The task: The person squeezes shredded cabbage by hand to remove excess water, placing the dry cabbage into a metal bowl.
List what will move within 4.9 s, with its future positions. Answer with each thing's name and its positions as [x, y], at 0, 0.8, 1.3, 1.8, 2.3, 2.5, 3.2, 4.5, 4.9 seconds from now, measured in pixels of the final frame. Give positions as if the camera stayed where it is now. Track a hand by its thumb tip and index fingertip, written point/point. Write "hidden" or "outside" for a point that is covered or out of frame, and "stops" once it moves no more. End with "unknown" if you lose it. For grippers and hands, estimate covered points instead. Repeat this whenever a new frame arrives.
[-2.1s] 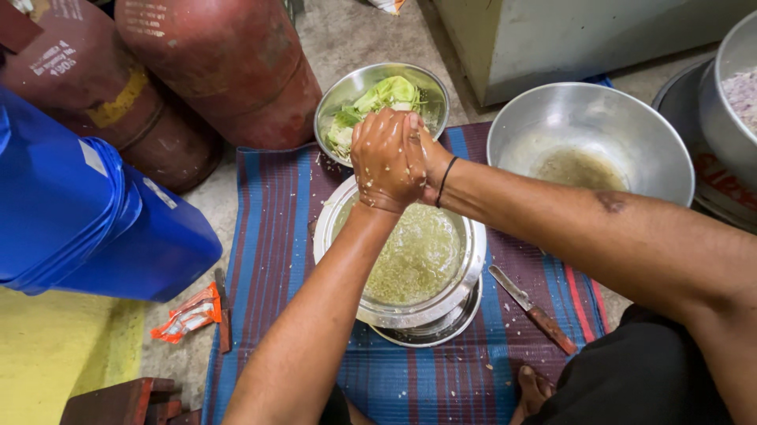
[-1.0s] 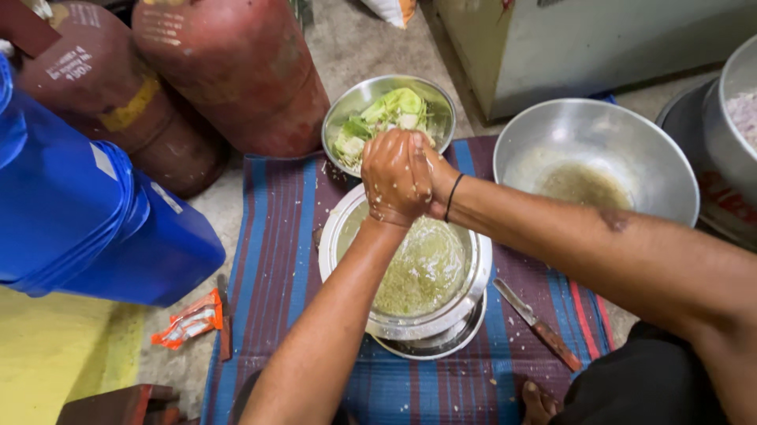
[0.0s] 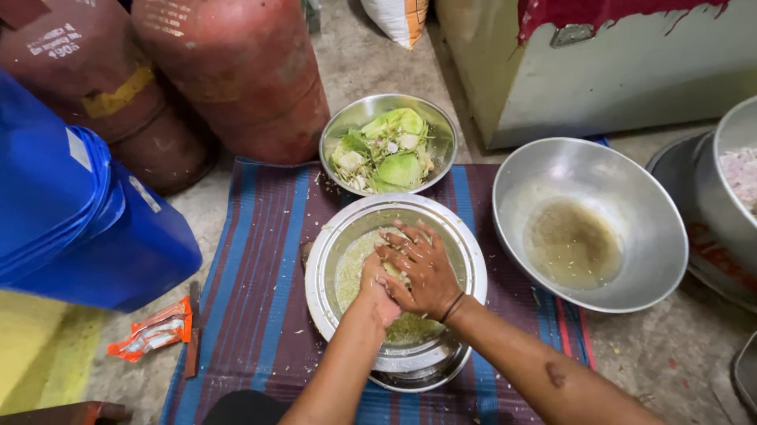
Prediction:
clump of shredded cabbage: [396, 272] hidden hidden [423, 253] hidden hidden hidden [407, 242] [586, 166]
left hand: [380, 245]/[404, 241] [393, 237]/[408, 235] [387, 241]/[406, 240] [415, 220]/[415, 210] [433, 213]/[414, 165] [438, 213]/[435, 169] [432, 196]/[440, 185] [420, 230]/[398, 208] [398, 244]/[393, 237]
right hand: [384, 279]/[380, 249] [403, 270]/[401, 247] [398, 275]/[388, 244] [422, 221]/[404, 221] [426, 213]/[413, 214] [422, 210]/[419, 218] [416, 190]/[408, 193] [406, 233]/[389, 237] [630, 131]/[607, 141]

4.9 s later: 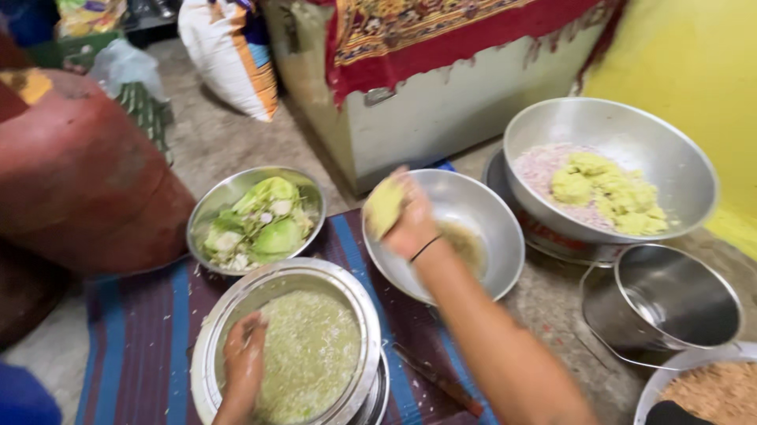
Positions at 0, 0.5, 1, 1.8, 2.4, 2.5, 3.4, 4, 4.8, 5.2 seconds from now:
clump of shredded cabbage: [384, 205] [545, 173] hidden hidden hidden hidden hidden hidden hidden hidden
left hand: [262, 323]/[259, 316] [247, 360]/[243, 349] [241, 351]/[215, 324] [202, 363]/[201, 334] [206, 363]/[210, 347] [207, 363]/[211, 348] [203, 357]/[204, 339] [207, 348]/[224, 338] [208, 326]/[219, 354] [198, 328]/[210, 350]
right hand: [405, 170]/[393, 182] [398, 176]/[386, 179] [315, 299]/[316, 290] [278, 302]/[280, 296] [302, 407]/[297, 401] [272, 408]/[273, 407] [224, 389]/[225, 376] [247, 340]/[246, 355] [274, 315]/[279, 300] [244, 401]/[249, 401]

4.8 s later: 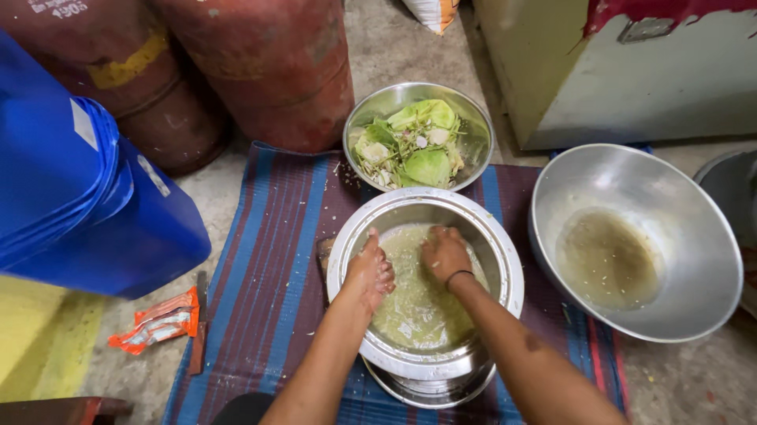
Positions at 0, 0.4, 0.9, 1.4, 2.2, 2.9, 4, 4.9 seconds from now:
clump of shredded cabbage: hidden hidden [384, 276] [372, 279] [368, 273] [381, 271] [365, 271] [376, 278]
left hand: [372, 230]/[375, 261] [363, 227]/[368, 253] [372, 246]/[389, 250] [375, 245]/[374, 261] [364, 239]/[368, 258] [374, 243]/[383, 251] [361, 243]/[367, 253] [372, 250]/[378, 259]
right hand: [426, 244]/[433, 232] [371, 310]/[374, 311] [417, 240]/[414, 247] [447, 242]/[449, 237] [394, 319]/[390, 327] [433, 240]/[428, 233] [405, 304]/[406, 314] [433, 285]/[437, 283]

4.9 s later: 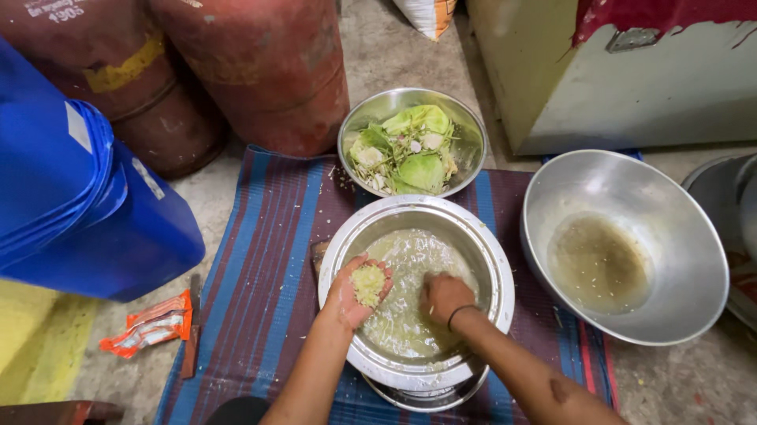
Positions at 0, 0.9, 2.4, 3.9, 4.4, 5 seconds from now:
clump of shredded cabbage: [368, 283] [382, 285] [407, 287] [399, 286] stops
left hand: [364, 255]/[370, 264] [375, 257]/[396, 260] [390, 256]/[404, 264] [395, 254]/[412, 253] [402, 249]/[421, 254] [392, 246]/[391, 275]
right hand: [424, 291]/[429, 288] [402, 267]/[393, 260] [453, 251]/[434, 258] [407, 265]/[407, 264] [408, 250]/[419, 235] [439, 259]/[430, 263]

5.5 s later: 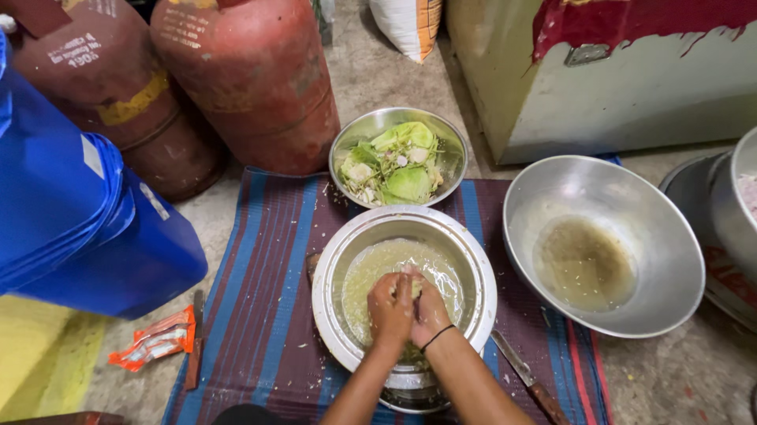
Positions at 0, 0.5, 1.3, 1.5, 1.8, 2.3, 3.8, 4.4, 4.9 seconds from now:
clump of shredded cabbage: [414, 287] [413, 286] [411, 283] [393, 292] [394, 289] [397, 283] [414, 276] hidden hidden
left hand: [405, 276]/[412, 282] [407, 268]/[393, 245] [396, 253]/[403, 250] [386, 265]/[403, 264] [403, 268]/[413, 266] [387, 242]/[395, 271] [404, 265]/[414, 272] [402, 235]/[418, 237] [390, 192]/[421, 208]
right hand: [411, 272]/[403, 278] [411, 270]/[395, 271] [415, 248]/[398, 268] [396, 265]/[396, 267] [409, 254]/[413, 245] [437, 244]/[425, 250] [412, 252]/[402, 257] [413, 245]/[397, 239] [400, 215]/[383, 214]

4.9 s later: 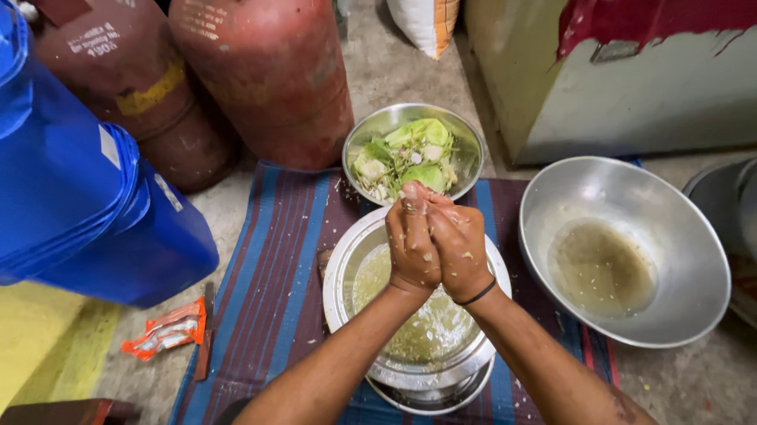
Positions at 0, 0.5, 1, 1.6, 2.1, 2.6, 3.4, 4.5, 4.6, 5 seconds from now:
left hand: [414, 187]/[443, 205] [397, 210]/[415, 228] [408, 235]/[429, 260] [378, 267]/[385, 268] [393, 260]/[390, 262] [404, 268]/[405, 245] [394, 316]/[392, 314] [381, 273]/[387, 286] [376, 267]/[380, 289] [372, 244]/[378, 269]
right hand: [422, 211]/[403, 209] [415, 232]/[407, 237] [421, 256]/[410, 259] outside [480, 262]/[476, 253] [418, 271]/[418, 250] [412, 326]/[417, 326] [424, 253]/[422, 249] [427, 250]/[431, 242] [376, 296]/[379, 284]

